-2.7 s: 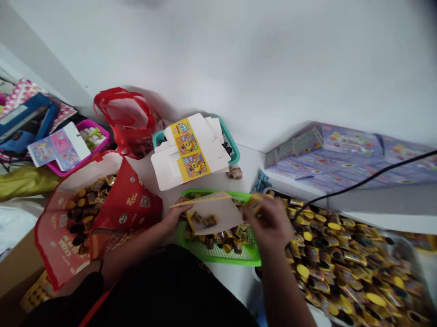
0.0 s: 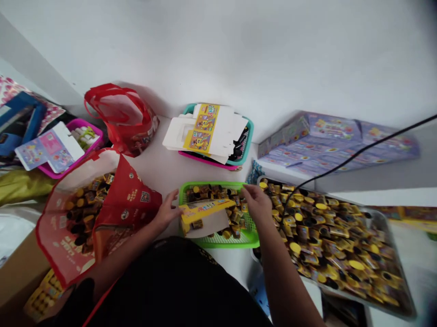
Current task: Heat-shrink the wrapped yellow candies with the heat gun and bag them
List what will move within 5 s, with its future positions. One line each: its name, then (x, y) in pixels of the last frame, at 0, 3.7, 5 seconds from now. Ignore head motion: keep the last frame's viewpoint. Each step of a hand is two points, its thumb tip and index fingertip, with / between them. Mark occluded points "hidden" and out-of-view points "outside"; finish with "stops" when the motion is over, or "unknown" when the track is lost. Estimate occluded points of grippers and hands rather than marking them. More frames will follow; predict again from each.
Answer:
open yellow carton: (205, 218) (210, 95) (210, 95)
green plastic basket: (220, 214) (193, 225) (193, 225)
left hand: (211, 207)/(210, 194) (124, 188)/(131, 186) unknown
right hand: (273, 192)/(274, 191) (130, 185)/(129, 186) (104, 229)/(98, 229)

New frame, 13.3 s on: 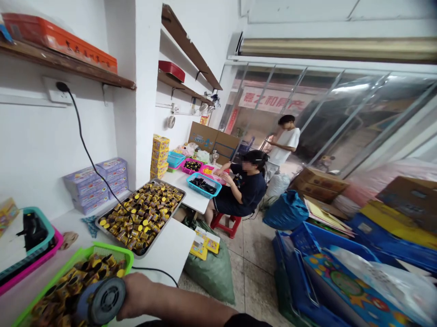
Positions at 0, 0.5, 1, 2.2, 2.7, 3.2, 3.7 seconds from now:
blue heat gun: (101, 302) outside outside (126, 306) (93, 305) outside outside
right hand: outside/(141, 316) (137, 318)/(138, 311) (129, 311)/(134, 303) (163, 288)/(167, 280) (136, 282)/(144, 273) (110, 310)/(116, 297) (143, 318)/(151, 304)

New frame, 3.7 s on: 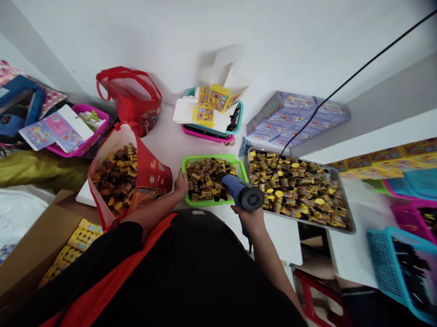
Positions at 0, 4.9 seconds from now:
blue heat gun: (240, 192) (260, 205)
left hand: (216, 176)/(213, 171) (215, 159)/(215, 157)
right hand: (265, 212)/(270, 211) (284, 220)/(285, 216)

